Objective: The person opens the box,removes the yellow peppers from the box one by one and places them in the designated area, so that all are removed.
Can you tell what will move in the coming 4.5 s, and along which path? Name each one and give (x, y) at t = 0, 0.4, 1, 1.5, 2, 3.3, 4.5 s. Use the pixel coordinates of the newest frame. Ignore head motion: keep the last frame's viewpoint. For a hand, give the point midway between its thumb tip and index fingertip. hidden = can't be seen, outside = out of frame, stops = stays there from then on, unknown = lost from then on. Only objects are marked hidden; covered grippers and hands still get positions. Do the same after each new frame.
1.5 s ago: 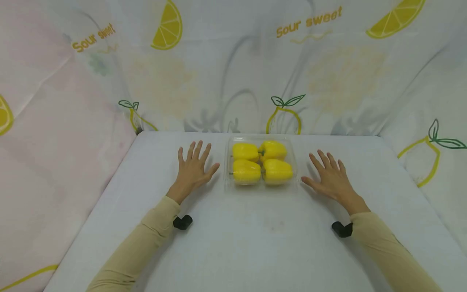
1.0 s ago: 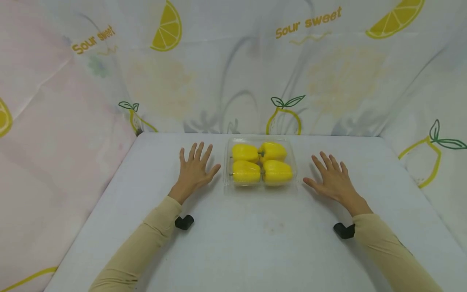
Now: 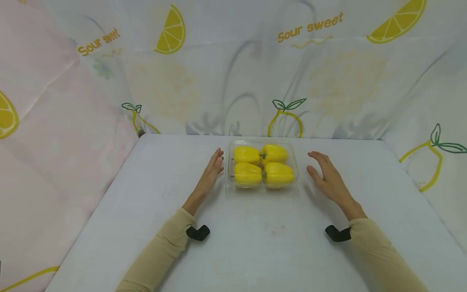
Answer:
left hand: (216, 154) (221, 160) (229, 171) stops
right hand: (305, 161) (295, 165) (278, 178) (275, 178) (278, 179) stops

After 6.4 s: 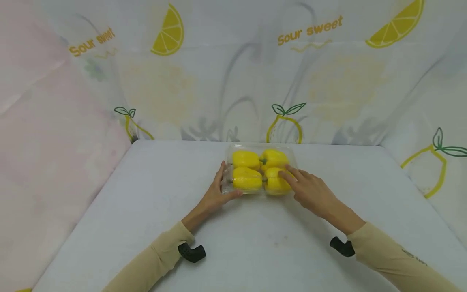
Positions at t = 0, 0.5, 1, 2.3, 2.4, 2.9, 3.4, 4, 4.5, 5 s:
right hand: (285, 184) (290, 174) (302, 143) (292, 139) (291, 140) (289, 145) (290, 144) (293, 148) (286, 157) (283, 169)

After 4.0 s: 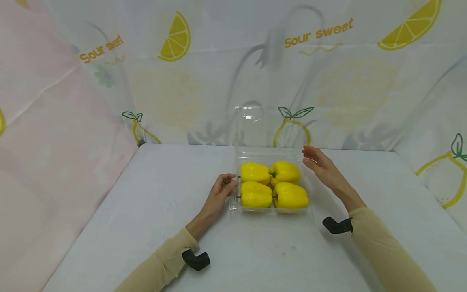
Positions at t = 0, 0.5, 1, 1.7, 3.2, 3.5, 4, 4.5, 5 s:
yellow bell pepper: (291, 196) (291, 196) (291, 196) (292, 200) (295, 196) (297, 195) (298, 193) (297, 188) (301, 181)
right hand: (301, 153) (294, 162) (290, 174) (279, 195) (280, 193) (281, 190) (284, 187) (289, 181) (297, 171)

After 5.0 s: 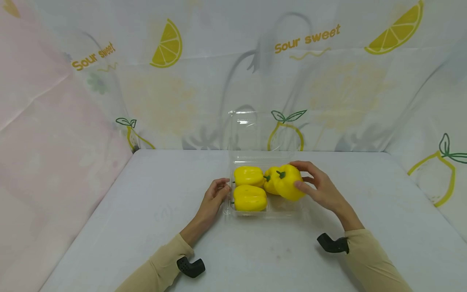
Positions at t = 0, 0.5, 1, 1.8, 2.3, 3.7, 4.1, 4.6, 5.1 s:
yellow bell pepper: (290, 182) (295, 174) (300, 170) (309, 167) (312, 167) (313, 175) stops
right hand: (290, 173) (299, 164) (306, 159) (317, 157) (319, 157) (320, 163) (321, 163) (320, 165) (318, 168)

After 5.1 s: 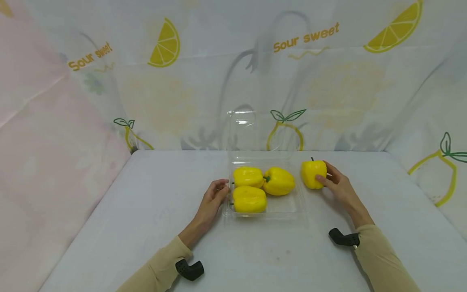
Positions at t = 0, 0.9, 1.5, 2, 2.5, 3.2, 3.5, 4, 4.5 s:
right hand: (318, 168) (318, 169) (317, 169) (320, 167) (324, 163) (315, 162) (309, 163) (301, 166) (290, 171)

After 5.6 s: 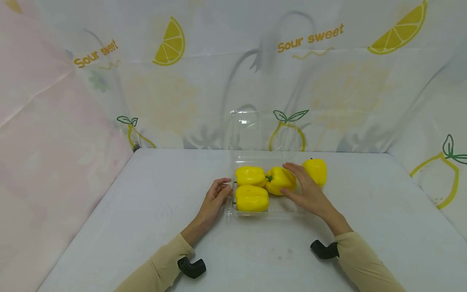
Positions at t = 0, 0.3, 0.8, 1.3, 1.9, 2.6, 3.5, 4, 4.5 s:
yellow bell pepper: (281, 181) (281, 181) (282, 181) (281, 181) (282, 182) (283, 181) (287, 174) (291, 170) (294, 169)
right hand: (279, 180) (278, 181) (278, 181) (278, 181) (278, 182) (278, 181) (286, 173) (293, 169) (296, 166)

